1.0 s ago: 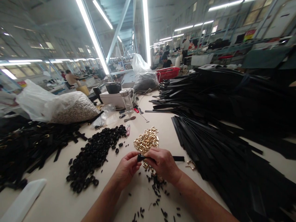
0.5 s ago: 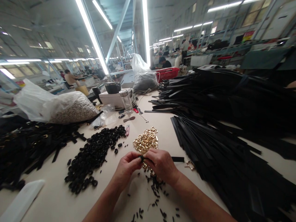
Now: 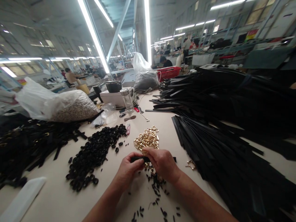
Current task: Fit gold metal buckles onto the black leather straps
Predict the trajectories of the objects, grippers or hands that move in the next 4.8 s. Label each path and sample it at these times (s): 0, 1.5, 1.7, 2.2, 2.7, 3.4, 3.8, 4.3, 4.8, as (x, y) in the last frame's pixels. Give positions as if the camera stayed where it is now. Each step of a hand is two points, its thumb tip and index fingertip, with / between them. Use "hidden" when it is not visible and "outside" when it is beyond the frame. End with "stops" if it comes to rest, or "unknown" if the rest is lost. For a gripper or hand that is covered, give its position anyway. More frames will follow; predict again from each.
black leather strap: (146, 159) (160, 143) (160, 144) (159, 145) (156, 150) (147, 154) (148, 155) (151, 158) (147, 158)
gold metal buckle: hidden hidden hidden (146, 149) (138, 149) (141, 153) (146, 155) (144, 157) (143, 158)
left hand: (144, 160)/(142, 158) (148, 161)/(148, 160) (150, 159)/(152, 158) (147, 152)/(150, 155) (139, 151)/(137, 147) (139, 154)/(137, 153) (139, 155)/(137, 152) (144, 156)/(143, 153) (143, 158)/(143, 154)
right hand: (147, 153)/(143, 150) (158, 143)/(158, 143) (158, 144)/(158, 144) (157, 145)/(156, 144) (150, 151)/(151, 152) (146, 156)/(148, 157) (145, 156)/(147, 158) (145, 159)/(144, 157) (145, 153)/(146, 162)

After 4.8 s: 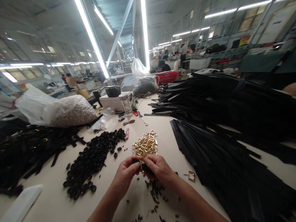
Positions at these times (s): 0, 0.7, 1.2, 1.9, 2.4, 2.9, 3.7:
left hand: (141, 163)/(141, 159) (143, 164)/(139, 162) (143, 164)/(141, 164) (141, 165)/(140, 162) (142, 168)/(139, 167) (142, 170)/(141, 167) (137, 161)/(135, 160)
right hand: (143, 158)/(144, 167) (142, 164)/(145, 171) (144, 165)/(146, 170) (144, 165)/(144, 171) (143, 166)/(143, 168) (140, 173)/(148, 176) (145, 166)/(146, 173)

